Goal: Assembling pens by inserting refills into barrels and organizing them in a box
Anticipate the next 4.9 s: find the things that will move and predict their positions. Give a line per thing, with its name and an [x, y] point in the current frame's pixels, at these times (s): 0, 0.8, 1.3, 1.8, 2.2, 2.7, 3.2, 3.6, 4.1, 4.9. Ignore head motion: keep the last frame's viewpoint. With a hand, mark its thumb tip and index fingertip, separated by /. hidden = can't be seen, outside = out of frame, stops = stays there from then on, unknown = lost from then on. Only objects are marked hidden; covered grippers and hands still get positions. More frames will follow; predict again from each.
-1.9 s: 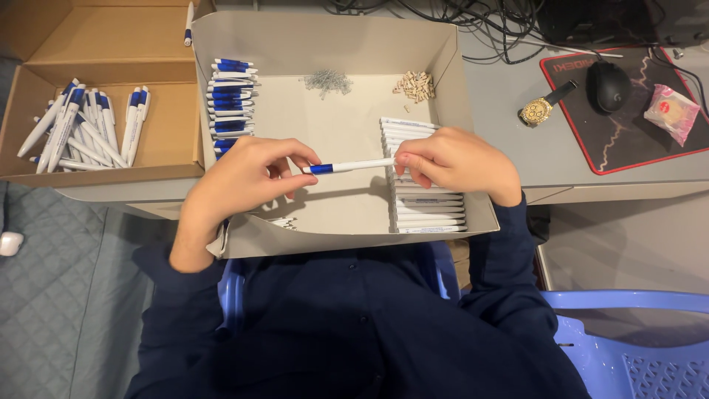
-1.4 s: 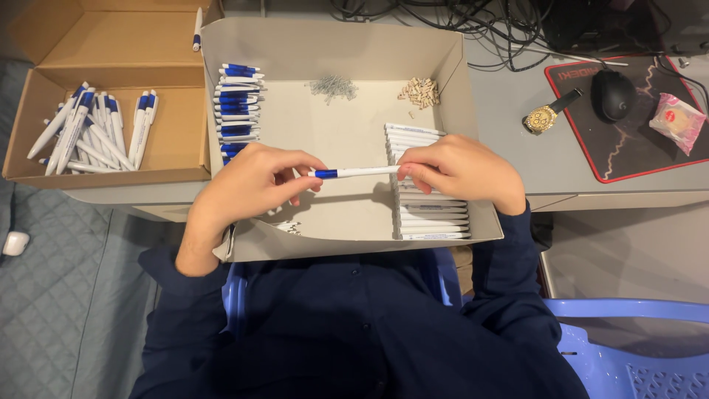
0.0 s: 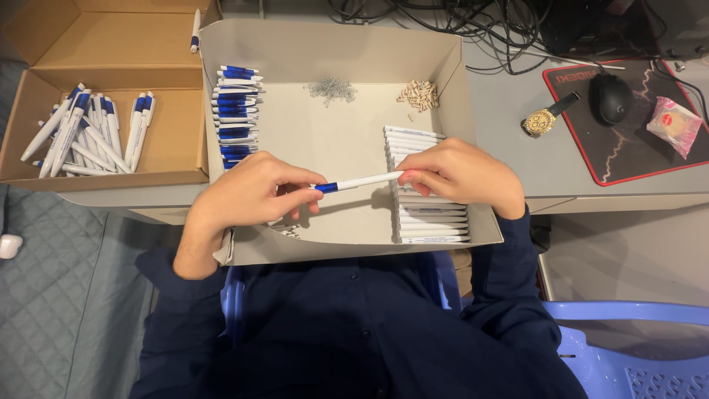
blue and white pen cap with clip: [325, 187] [326, 175] [324, 177] [327, 177] [326, 177] [323, 175] [325, 177] [324, 177] [328, 180] [324, 172]
left hand: [311, 195]/[333, 191] [320, 195]/[331, 172] [313, 184]/[326, 181] [314, 178]/[332, 168] [314, 175]/[333, 169] [315, 191]/[326, 176] [315, 189]/[324, 179] [315, 187]/[325, 181] [317, 184]/[324, 189] [316, 187]/[324, 170]
right hand: [404, 172]/[405, 185] [406, 163]/[417, 181] [405, 170]/[403, 179] [404, 173]/[402, 175] [403, 173]/[403, 173] [408, 161]/[414, 181] [407, 166]/[408, 178] [408, 168]/[403, 176] [405, 174]/[401, 171] [408, 162]/[408, 176]

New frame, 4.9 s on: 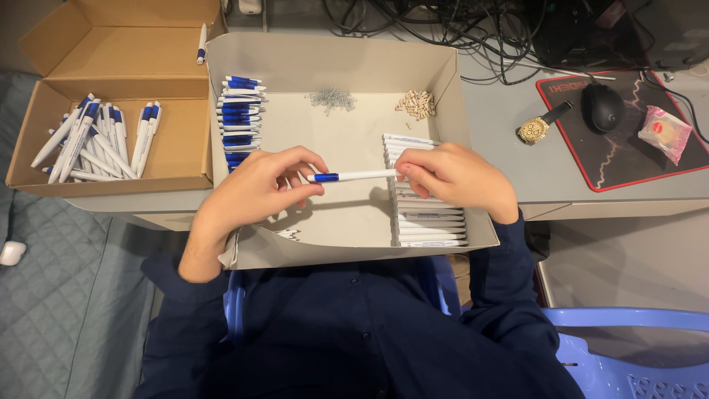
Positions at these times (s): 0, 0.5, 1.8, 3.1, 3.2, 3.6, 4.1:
left hand: [317, 191]/[325, 175] [315, 188]/[324, 181] [320, 191]/[333, 169] [314, 184]/[329, 184] [313, 184]/[328, 186] [324, 200]/[334, 160] [319, 193]/[329, 176]

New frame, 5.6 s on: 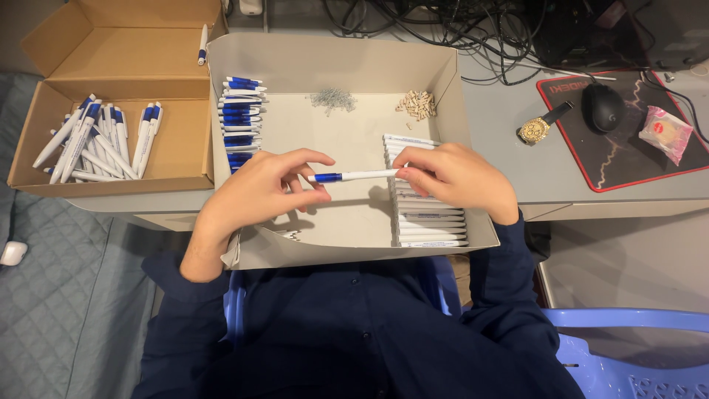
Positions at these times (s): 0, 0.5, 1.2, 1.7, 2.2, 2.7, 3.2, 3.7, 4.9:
blue and white pen cap with clip: [327, 177] [328, 175] [328, 163] [314, 153] [318, 126] [398, 72] [427, 75] [414, 72] hidden
left hand: [322, 197]/[331, 172] [318, 187]/[325, 182] [311, 166]/[322, 174] [293, 155]/[314, 159] [302, 123]/[323, 133] [389, 72]/[378, 86] [408, 77]/[405, 55] [401, 69]/[386, 67] [210, 78]/[216, 81]

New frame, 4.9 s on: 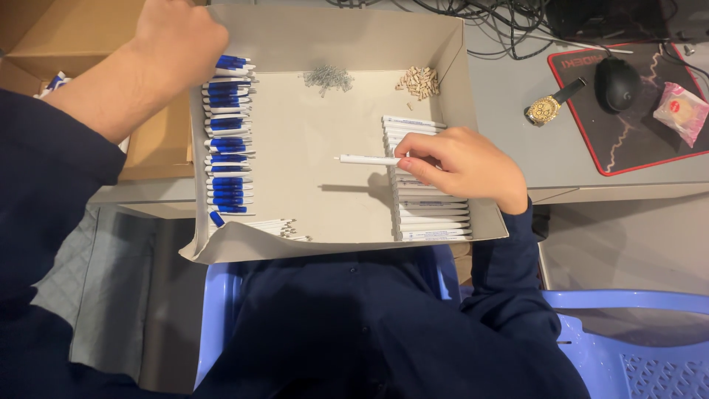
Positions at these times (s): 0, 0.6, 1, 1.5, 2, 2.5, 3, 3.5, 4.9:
white pen barrel: [376, 161] [375, 161] [378, 157] [391, 152] [394, 152] [397, 164] [393, 190] [378, 144] [395, 119]
thin white ink refill: [337, 157] [337, 159] hidden hidden hidden hidden hidden [343, 134] [282, 188]
left hand: [193, 52]/[200, 55] [220, 64]/[222, 62] [327, 164]/[338, 145] [342, 147]/[342, 149] [348, 152]/[353, 143] [350, 160]/[347, 158] [356, 170]/[359, 168] [329, 136]/[334, 137] [241, 173]/[238, 177]
right hand: [406, 161]/[407, 167] [405, 161]/[406, 167] [408, 153]/[403, 164] [404, 159]/[399, 159] [408, 158]/[405, 163] [403, 172]/[403, 171] [403, 203]/[402, 195] [391, 152]/[381, 152] [404, 125]/[381, 126]

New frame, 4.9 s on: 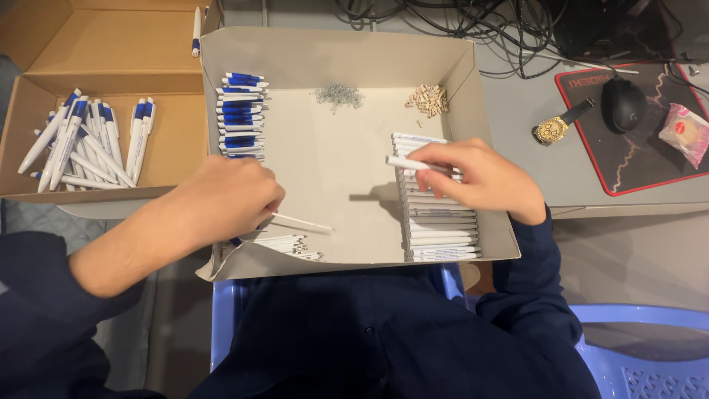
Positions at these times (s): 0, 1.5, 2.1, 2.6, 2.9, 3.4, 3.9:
white pen barrel: [414, 165] [410, 168] [405, 173] [395, 181] [395, 180] [400, 178] [418, 164]
thin white ink refill: [301, 223] hidden [326, 205] [327, 206] [326, 203] [323, 201] hidden
left hand: [262, 209]/[259, 212] [368, 182]/[379, 171] [366, 191]/[377, 178] [366, 193]/[375, 182] [365, 193]/[375, 181] [364, 193]/[372, 181] [320, 111]/[323, 107]

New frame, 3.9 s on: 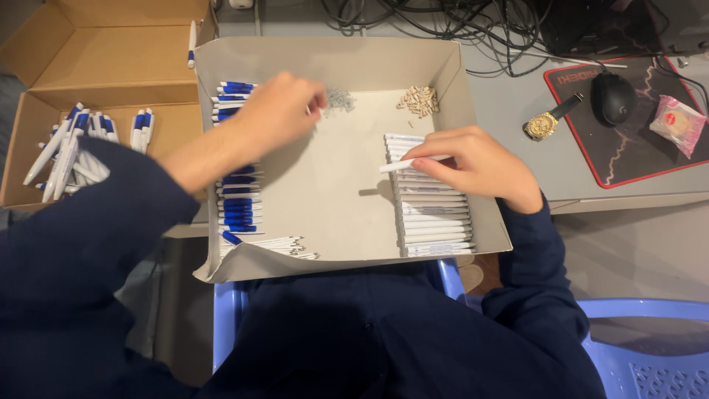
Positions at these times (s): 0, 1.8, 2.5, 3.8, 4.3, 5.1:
white pen barrel: [408, 163] [403, 151] [407, 148] [398, 132] [394, 122] [394, 132]
left hand: [314, 116]/[317, 112] [197, 30]/[208, 36] [222, 131]/[234, 132] [113, 373]/[175, 342] [39, 195]/[84, 198] [71, 150]/[92, 143]
right hand: [415, 161]/[400, 165] [418, 148]/[412, 149] [425, 151]/[426, 156] [412, 139]/[409, 142] [402, 123]/[386, 125] [403, 135]/[388, 135]

